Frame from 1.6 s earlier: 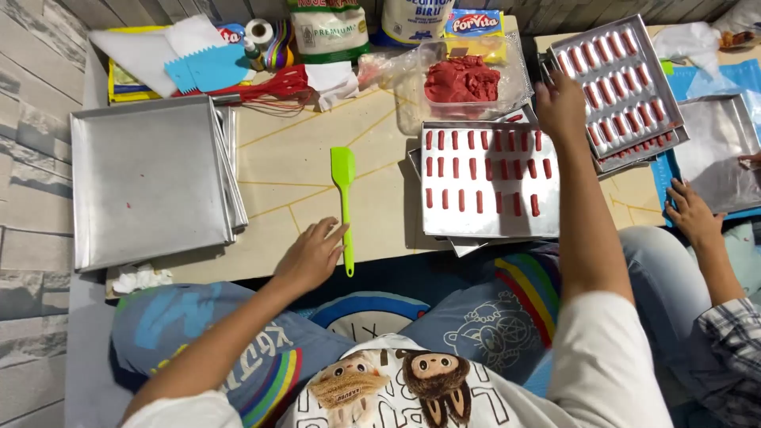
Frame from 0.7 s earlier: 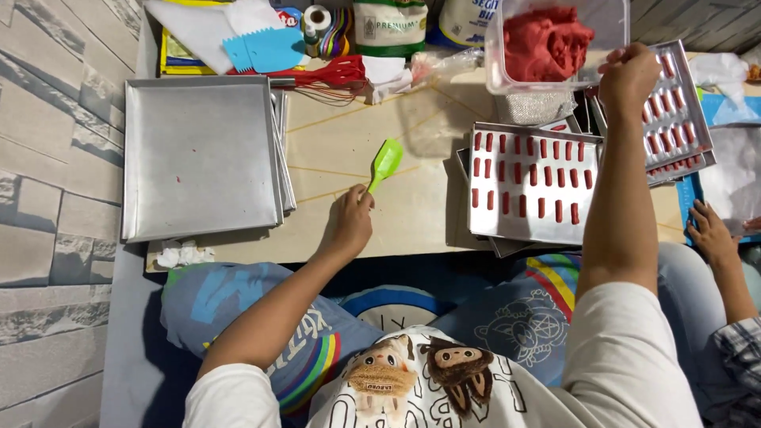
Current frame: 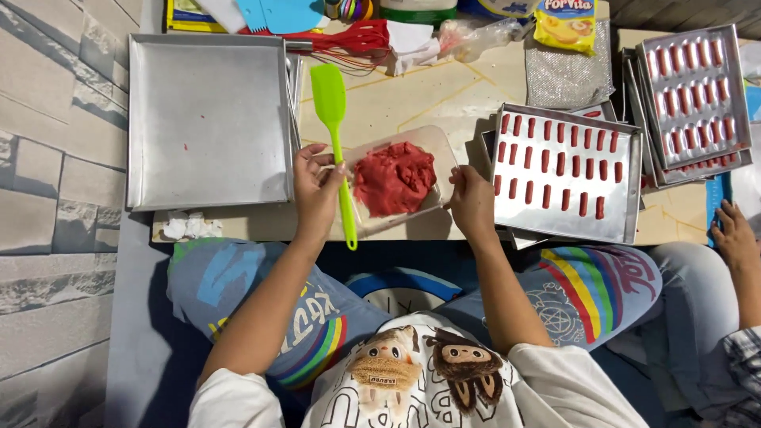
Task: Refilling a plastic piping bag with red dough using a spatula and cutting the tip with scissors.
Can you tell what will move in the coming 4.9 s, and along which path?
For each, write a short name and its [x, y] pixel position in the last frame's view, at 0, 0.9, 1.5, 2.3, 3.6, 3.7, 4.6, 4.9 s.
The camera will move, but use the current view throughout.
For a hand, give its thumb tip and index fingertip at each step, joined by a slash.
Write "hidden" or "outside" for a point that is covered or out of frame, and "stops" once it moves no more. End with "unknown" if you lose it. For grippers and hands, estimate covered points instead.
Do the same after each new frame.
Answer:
green silicone spatula: [337, 145] [470, 145] [430, 161] [429, 175] [388, 187] [387, 180] [437, 182] [432, 186]
left hand: [344, 166]/[322, 147] [333, 164]/[331, 143] [348, 175]/[336, 143] [361, 188]/[354, 147] [350, 184]/[340, 144] [350, 182]/[340, 143] [350, 177]/[338, 143] [348, 175]/[339, 143]
right hand: [458, 175]/[452, 172] [517, 196]/[500, 166] [479, 200]/[459, 185] [458, 217]/[451, 201] [409, 212]/[421, 211] [421, 200]/[417, 194] [491, 220]/[470, 204] [473, 222]/[455, 211]

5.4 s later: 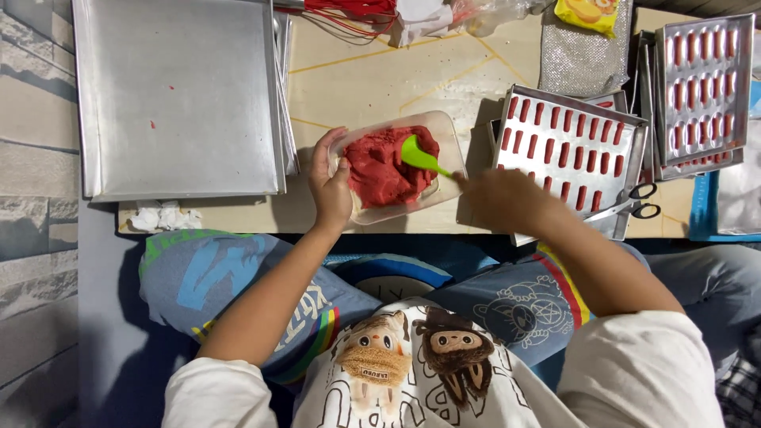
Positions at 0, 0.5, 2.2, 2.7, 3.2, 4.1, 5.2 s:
green silicone spatula: [435, 168] [436, 177] [422, 194] stops
black-handled scissors: [628, 204] [628, 204] [612, 195] [690, 211] outside [461, 32] [461, 32]
right hand: [486, 201]/[473, 190] [466, 233]/[456, 206] [645, 196]/[642, 193] [691, 199]/[689, 194] [557, 27]/[561, 6] outside outside

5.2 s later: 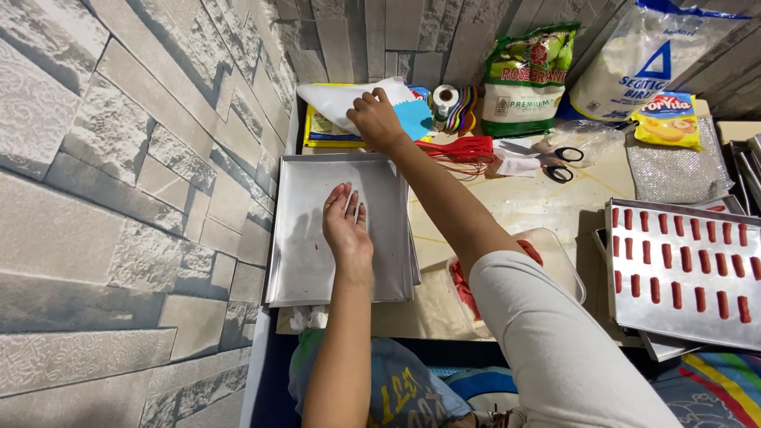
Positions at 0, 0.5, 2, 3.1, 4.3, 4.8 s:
clear plastic piping bag: [339, 103] [339, 105] [330, 107] [423, 100] [655, 254] [607, 305]
left hand: [343, 198]/[340, 188] [344, 199]/[341, 187] [344, 194]/[343, 184] [398, 197]/[393, 187] [564, 204]/[570, 196] [563, 211]/[569, 202]
right hand: [356, 121]/[354, 119] [358, 118]/[356, 120] [345, 109]/[346, 116] [463, 51]/[459, 48] [715, 245]/[686, 248] [636, 265]/[621, 272]

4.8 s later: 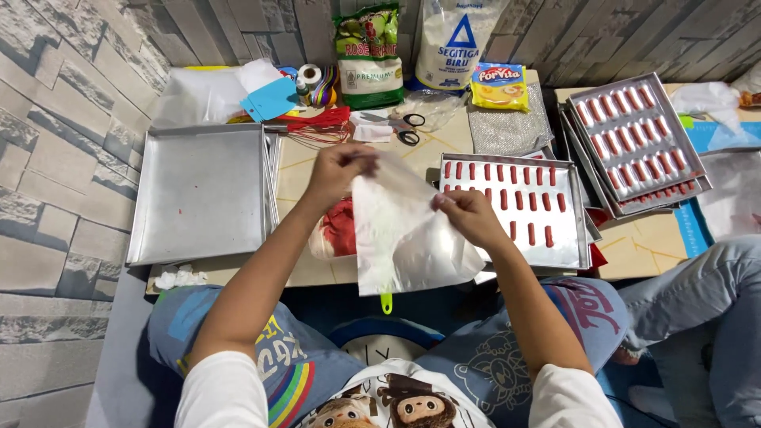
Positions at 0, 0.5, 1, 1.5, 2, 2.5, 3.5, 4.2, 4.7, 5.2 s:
black-handled scissors: [395, 125] [395, 125] [395, 125] [395, 125] [395, 125] [395, 125] [395, 125] [408, 125] [415, 116] [385, 167]
clear plastic piping bag: [404, 232] [352, 201] [322, 194] [330, 170] [316, 152] [264, 159] [216, 218] [203, 213] stops
left hand: [376, 158]/[379, 150] [267, 153]/[277, 150] [255, 159]/[252, 160] [240, 155]/[240, 154] [230, 156]/[226, 153] [168, 152]/[170, 152] [304, 176]/[304, 173] [284, 166]/[288, 170] [275, 164]/[279, 165] [277, 163]/[281, 164]
right hand: [437, 200]/[430, 209] [437, 185]/[434, 188] [405, 197]/[408, 172] [421, 134]/[432, 116] [409, 87]/[416, 77] [382, 112]/[390, 92] [349, 141]/[344, 126] [420, 131]/[416, 106] [425, 133]/[430, 116] [371, 174]/[373, 156]

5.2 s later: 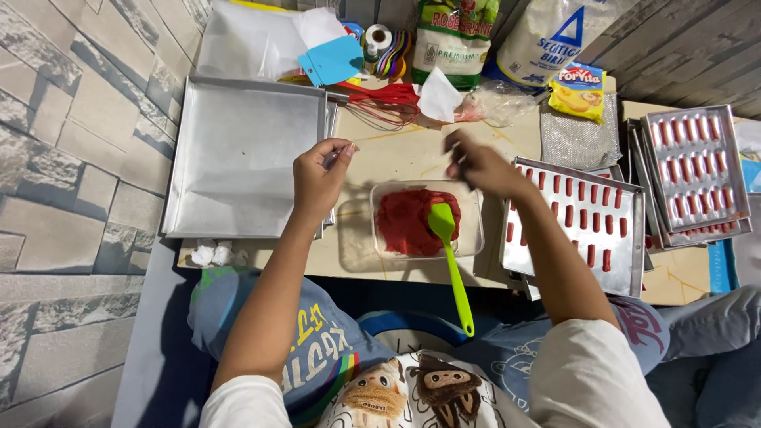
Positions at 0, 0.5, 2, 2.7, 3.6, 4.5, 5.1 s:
black-handled scissors: [464, 170] [392, 174] [391, 176] [472, 122] [472, 130] stops
clear plastic piping bag: [256, 196] [256, 201] [258, 201] [266, 198] [343, 154] [356, 110] [395, 123]
left hand: [351, 148]/[354, 149] [354, 150]/[358, 150] [356, 150]/[362, 147] [355, 149]/[360, 150] [351, 166]/[338, 137] [331, 140]/[307, 118] [347, 167]/[365, 148]
right hand: [444, 173]/[446, 152] [384, 209]/[390, 183] [389, 201]/[392, 186] [473, 135]/[472, 117] [417, 102]/[415, 103] [371, 129]/[372, 137] [407, 113]/[396, 117]

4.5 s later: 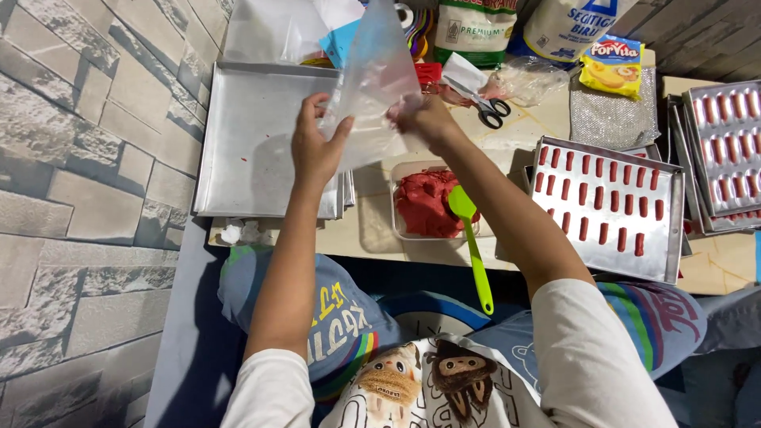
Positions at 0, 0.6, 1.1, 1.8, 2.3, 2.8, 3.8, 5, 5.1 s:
clear plastic piping bag: [375, 89] [414, 101] [383, 132] [384, 133] [402, 83] [422, 99] [389, 141] [384, 178] [382, 183]
left hand: [350, 120]/[327, 98] [366, 147]/[384, 127] [377, 142]/[374, 143] [366, 126]/[361, 132] [412, 163]/[389, 146] [386, 161]/[402, 158] [381, 157]/[379, 134] [355, 148]/[384, 147] [351, 148]/[383, 139]
right hand: [390, 109]/[391, 117] [426, 91]/[415, 95] [384, 148]/[392, 141] [396, 164]/[372, 162] [369, 80]/[414, 36] [402, 96]/[383, 41] [414, 125]/[411, 106] [383, 149]/[371, 137] [371, 146]/[365, 139]

